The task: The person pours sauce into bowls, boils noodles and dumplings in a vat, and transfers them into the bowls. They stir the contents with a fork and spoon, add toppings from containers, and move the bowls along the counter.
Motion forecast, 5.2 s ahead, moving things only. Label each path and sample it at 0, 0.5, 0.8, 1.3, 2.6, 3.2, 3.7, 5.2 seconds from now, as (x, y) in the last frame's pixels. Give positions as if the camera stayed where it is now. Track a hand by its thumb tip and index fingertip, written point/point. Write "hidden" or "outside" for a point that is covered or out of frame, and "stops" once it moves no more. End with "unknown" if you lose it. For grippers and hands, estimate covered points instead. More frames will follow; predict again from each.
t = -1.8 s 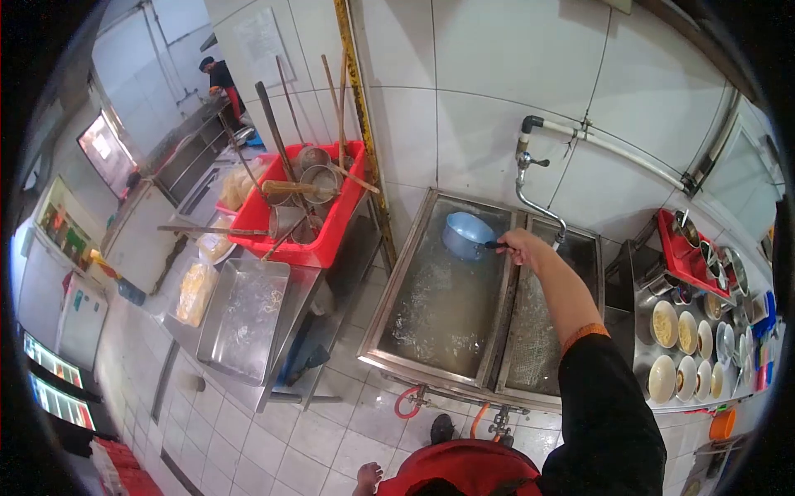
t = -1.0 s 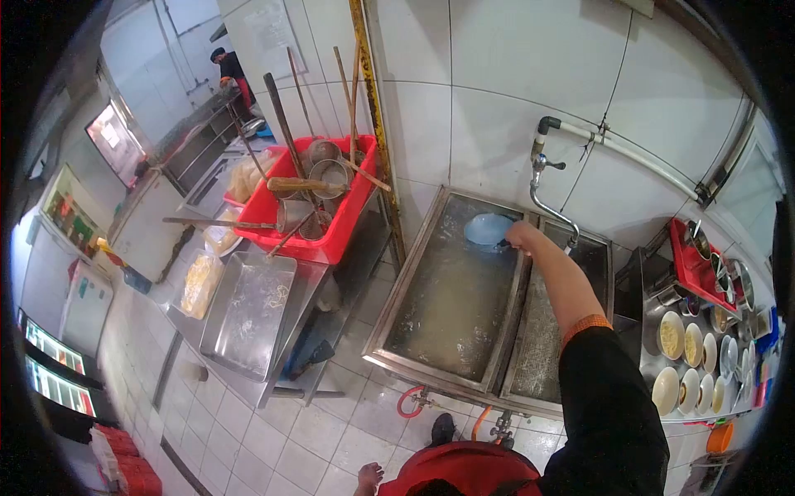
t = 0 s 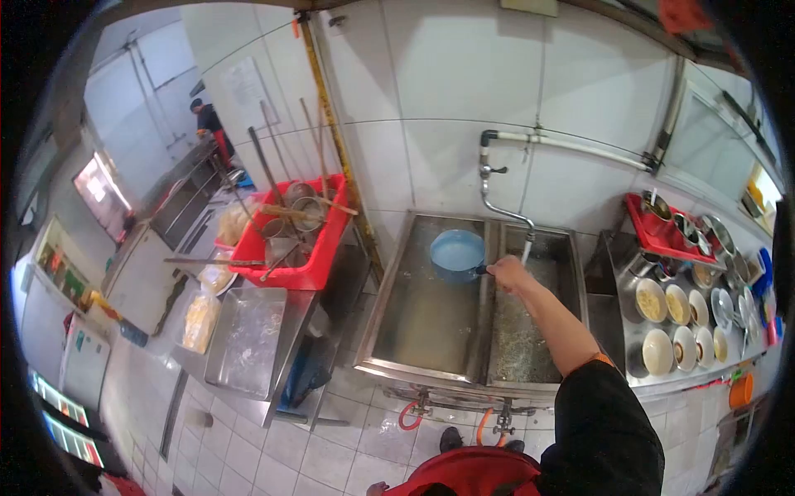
blue water scoop with black handle: (457, 254) (558, 304) (586, 322) (597, 322) (545, 311) (542, 329) (500, 301) (544, 297)
left hand: (393, 480)/(389, 477) (416, 476)/(415, 470) (442, 462)/(442, 464) (481, 432)/(482, 434) (410, 482)/(407, 483) (396, 471)/(395, 470) (399, 474)/(398, 469) (390, 468)/(394, 467)
right hand: (489, 267)/(496, 278) (594, 334)/(591, 342) (618, 357)/(614, 363) (629, 370)/(616, 371) (575, 346)/(578, 341) (573, 349)/(574, 357) (547, 329)/(551, 340) (566, 344)/(572, 332)

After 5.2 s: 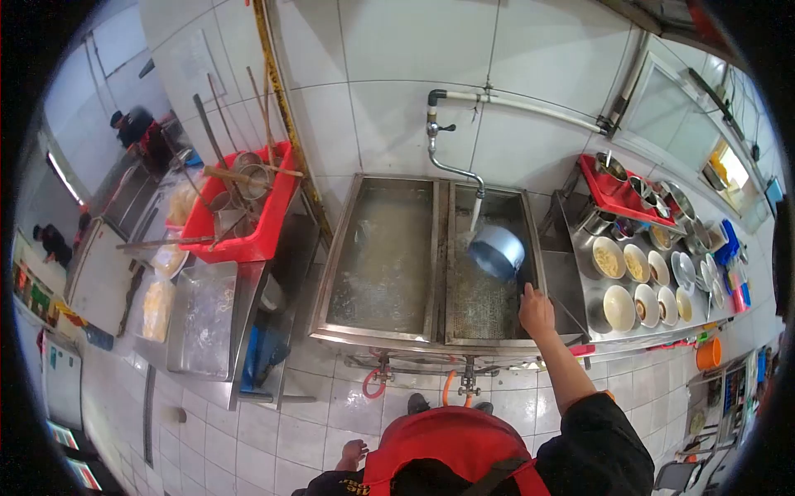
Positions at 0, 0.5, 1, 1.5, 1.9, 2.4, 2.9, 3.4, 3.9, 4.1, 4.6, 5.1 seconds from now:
blue water scoop with black handle: (497, 252) (490, 289) (472, 265) (412, 253) (409, 233) (429, 246) (531, 263) (574, 270) (591, 335) (612, 382) (605, 348) (605, 348)
left hand: (361, 439)/(365, 439) (360, 424)/(364, 421) (365, 446)/(367, 443) (362, 442)/(363, 439) (370, 472)/(369, 468) (364, 450)/(362, 445) (373, 441)/(368, 438) (428, 456)/(421, 449) (465, 434)/(465, 429) (453, 448)/(451, 446) (468, 436)/(466, 434) (520, 415)/(518, 414)
right hand: (524, 299)/(528, 286) (521, 313)/(524, 315) (522, 293)/(522, 303) (453, 275)/(460, 276) (441, 259)/(450, 258) (470, 267)/(471, 277) (559, 310)/(551, 317) (589, 323)/(581, 326) (624, 381)/(618, 393) (628, 413)/(626, 422) (628, 329)/(621, 332) (627, 229)/(626, 224)

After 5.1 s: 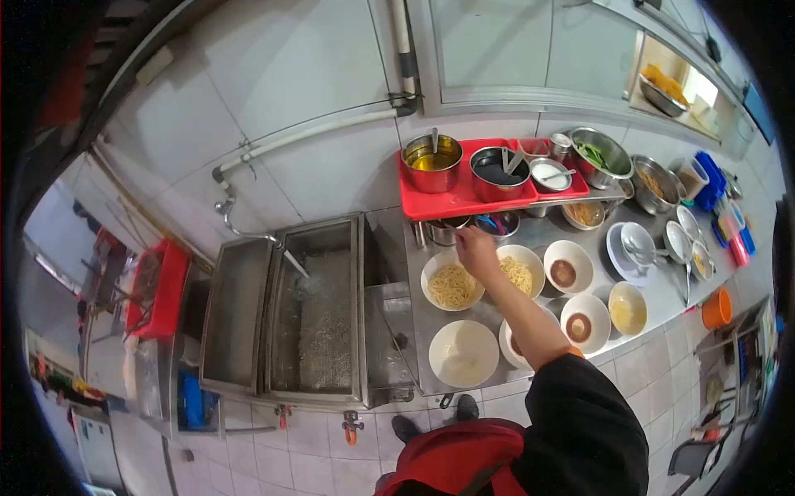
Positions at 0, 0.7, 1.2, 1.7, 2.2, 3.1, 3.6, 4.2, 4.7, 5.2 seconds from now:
metal fork: (450, 228) (527, 280) (540, 274) (529, 277) (536, 267) (532, 282) (539, 269) (475, 286) (470, 275) (479, 269)
left hand: (391, 455)/(391, 453) (395, 463)/(391, 459) (377, 452)/(379, 451) (380, 468)/(380, 465) (372, 456)/(375, 455) (378, 462)/(379, 460) (364, 453)/(367, 451) (378, 456)/(379, 451) (374, 464)/(376, 460) (373, 463)/(374, 460)
right hand: (460, 239)/(458, 232) (546, 280)/(543, 276) (559, 281)/(560, 277) (548, 279)/(548, 275) (551, 273)/(552, 271) (548, 276)/(548, 274) (559, 272)/(557, 270) (494, 282)/(494, 277) (493, 275)/(495, 272) (492, 268)/(495, 266)

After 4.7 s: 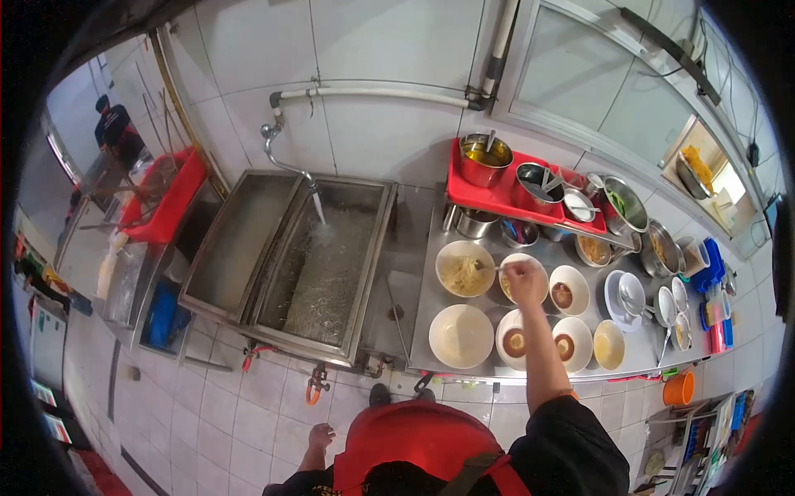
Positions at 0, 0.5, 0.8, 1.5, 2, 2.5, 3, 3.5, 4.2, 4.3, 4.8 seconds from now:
metal fork: (488, 267) (503, 262) (502, 267) (497, 254) (486, 271) (490, 262) (494, 256) (479, 274) (485, 272) (490, 257) (503, 255)
right hand: (508, 273)/(511, 272) (514, 264)/(517, 263) (512, 270)/(513, 267) (516, 261)/(517, 259) (506, 269)/(506, 268) (509, 268)/(508, 264) (509, 271)/(510, 265) (497, 274)/(499, 272) (501, 263)/(502, 262) (507, 258)/(509, 260) (521, 259)/(523, 259)

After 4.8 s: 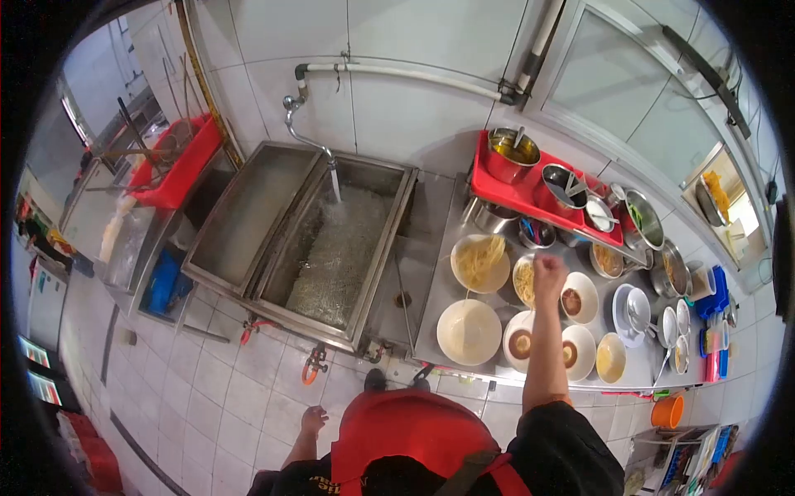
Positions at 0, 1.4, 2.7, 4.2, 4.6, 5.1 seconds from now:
metal fork: (520, 254) hidden (550, 292) (561, 286) (564, 286) (599, 308)
white mixing bowl: (532, 280) (532, 280) (532, 280) (539, 282) (534, 283) (579, 294)
left hand: (320, 410)/(324, 407) (319, 412)/(324, 408) (324, 398)/(325, 394) (526, 305)/(522, 295) (528, 300)/(526, 283) (574, 302)/(569, 288)
right hand: (538, 261)/(541, 261) (526, 261)/(528, 255) (569, 292)/(573, 290) (578, 288)/(579, 285) (574, 289)/(577, 284) (609, 315)/(611, 313)

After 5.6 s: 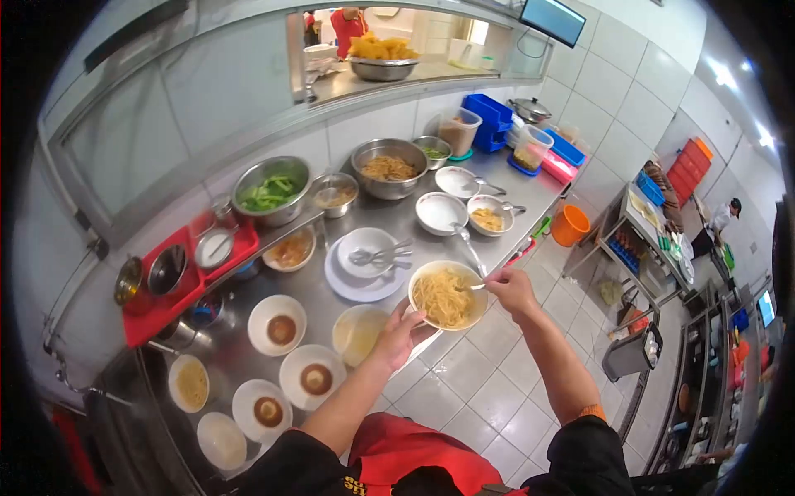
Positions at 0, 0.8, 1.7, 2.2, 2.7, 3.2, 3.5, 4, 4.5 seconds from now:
metal fork: (473, 286) (485, 204) (469, 188) (460, 197) (457, 196) (469, 184) (475, 184) (458, 193) (447, 182)
white mixing bowl: (447, 295) (461, 215) (450, 205) (446, 207) (434, 191) (452, 177) (451, 173) (430, 166) (233, 331)
left hand: (421, 312)/(419, 297) (444, 216)/(435, 213) (440, 206)/(427, 208) (434, 199)/(425, 203) (442, 175)/(426, 171) (457, 168)/(455, 155) (456, 165)/(458, 151) (424, 161)/(411, 145) (228, 355)/(220, 355)
right hand: (489, 288)/(489, 281) (494, 199)/(493, 196) (480, 184)/(477, 180) (474, 190)/(472, 189) (464, 195)/(463, 195) (481, 181)/(481, 178) (484, 182)/(485, 180) (471, 190)/(471, 186) (463, 178)/(459, 174)

